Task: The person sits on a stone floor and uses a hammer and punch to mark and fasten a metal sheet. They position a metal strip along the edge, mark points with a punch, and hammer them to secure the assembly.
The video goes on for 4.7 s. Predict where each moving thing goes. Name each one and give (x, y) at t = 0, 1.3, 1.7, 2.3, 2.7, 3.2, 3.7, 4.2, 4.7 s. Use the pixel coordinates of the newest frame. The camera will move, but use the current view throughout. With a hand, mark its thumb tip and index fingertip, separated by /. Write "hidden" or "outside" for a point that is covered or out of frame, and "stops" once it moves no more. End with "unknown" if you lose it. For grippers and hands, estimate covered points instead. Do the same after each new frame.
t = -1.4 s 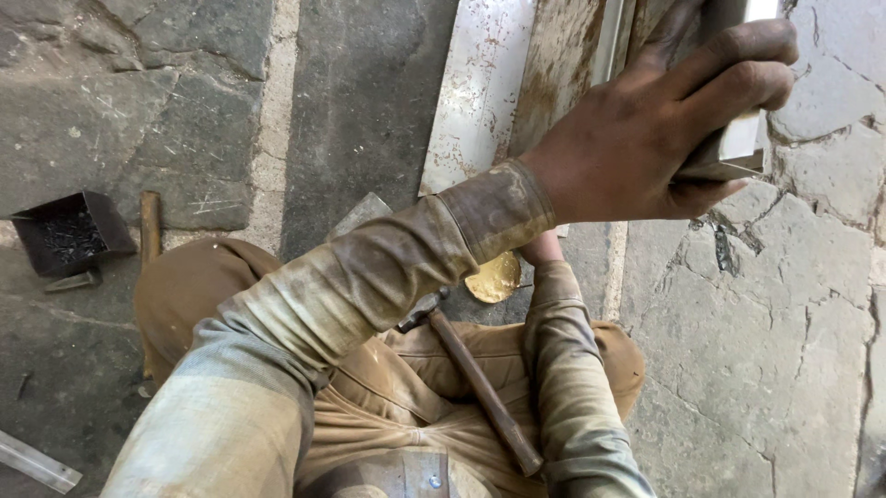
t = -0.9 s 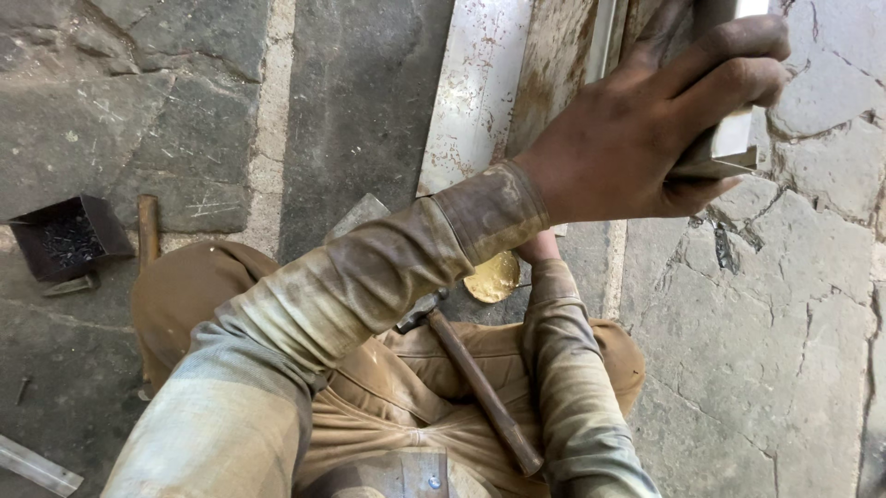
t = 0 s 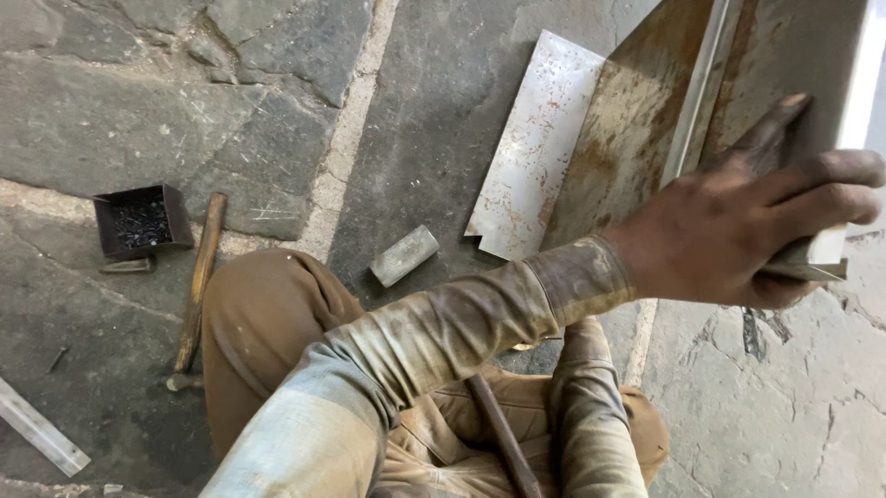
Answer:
large rusty metal panel with rib: (699, 104) hidden hidden hidden (712, 220) (767, 185) (758, 187) (769, 167) (779, 141)
small thin applicator stick: hidden (535, 330) (542, 324) (561, 301) (578, 281) (518, 245) (512, 251) (539, 207) (549, 167)
right hand: (540, 246)/(543, 221) (539, 329)/(555, 326) (548, 318)/(551, 318) (526, 302)/(529, 300) (581, 278)/(591, 265) (529, 243)/(526, 235) (521, 249)/(519, 242) (545, 208)/(544, 199) (555, 163)/(557, 158)

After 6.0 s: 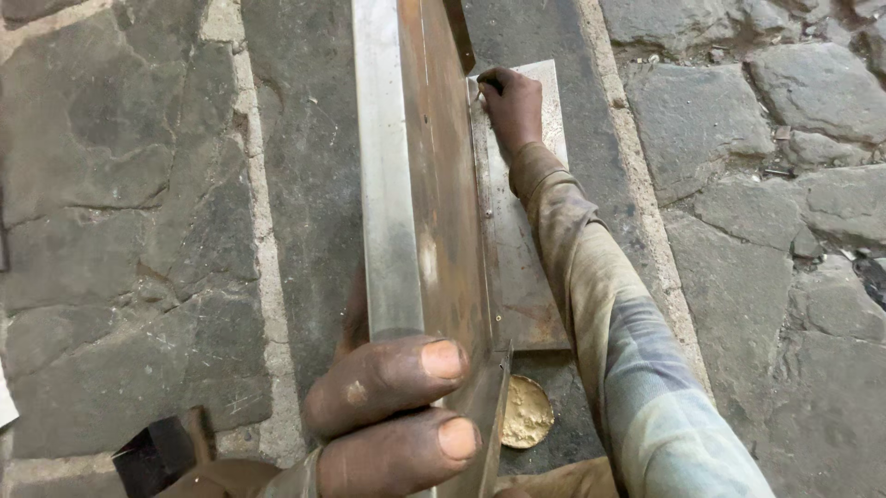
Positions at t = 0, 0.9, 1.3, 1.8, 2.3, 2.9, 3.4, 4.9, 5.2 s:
large rusty metal panel with rib: hidden hidden outside (473, 292) outside outside outside stops
silver metal panel with notched corner: (515, 235) (515, 235) (515, 235) (515, 235) (515, 235) (499, 188) (434, 183) (433, 213) (415, 270)
small thin applicator stick: (478, 93) (533, 277) (558, 361) hidden hidden hidden hidden hidden hidden
left hand: (480, 459)/(461, 403) (521, 442)/(457, 378) (539, 332)/(488, 307) (539, 304)/(497, 264) (531, 266)/(539, 215) (446, 261)/(432, 266) (374, 203)/(405, 213) (397, 272)/(389, 272) (362, 239)/(352, 232)
right hand: (481, 84)/(479, 79) (538, 117)/(549, 99) (559, 368)/(561, 356) (498, 329)/(518, 284) (721, 296)/(751, 272) (847, 326)/(826, 305) (415, 373)/(375, 353) (634, 355)/(634, 325) outside

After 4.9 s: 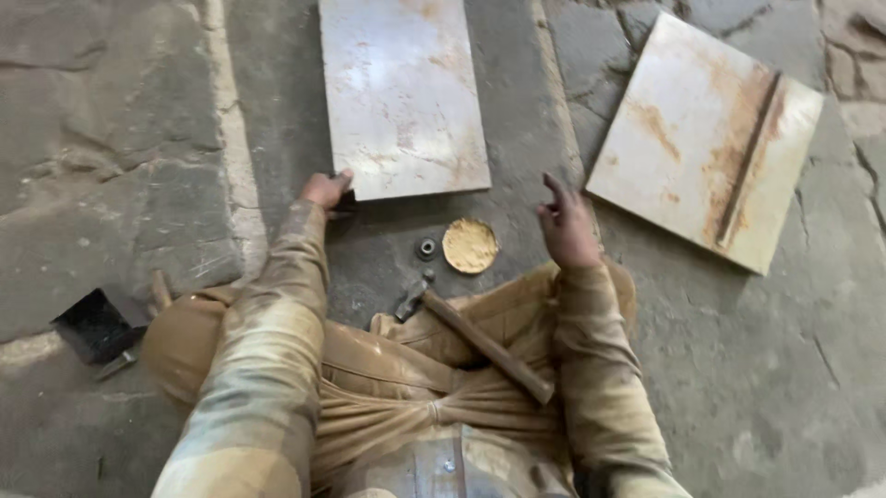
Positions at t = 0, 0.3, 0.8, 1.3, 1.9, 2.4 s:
silver metal panel with notched corner: (403, 86) (401, 111) (401, 111) (401, 111) (399, 86) (399, 101)
long thin metal punch: hidden hidden hidden (493, 190) (296, 130) (295, 121)
left hand: (348, 169)/(336, 176) (320, 128)/(310, 123) (389, 188)/(385, 189) (502, 215)/(510, 217) (318, 155)/(316, 176) (310, 144)/(317, 149)
right hand: (546, 209)/(546, 189) (572, 461)/(582, 416) (578, 426)/(583, 406) (519, 277)/(514, 264) (490, 157)/(489, 155) (479, 190)/(484, 181)

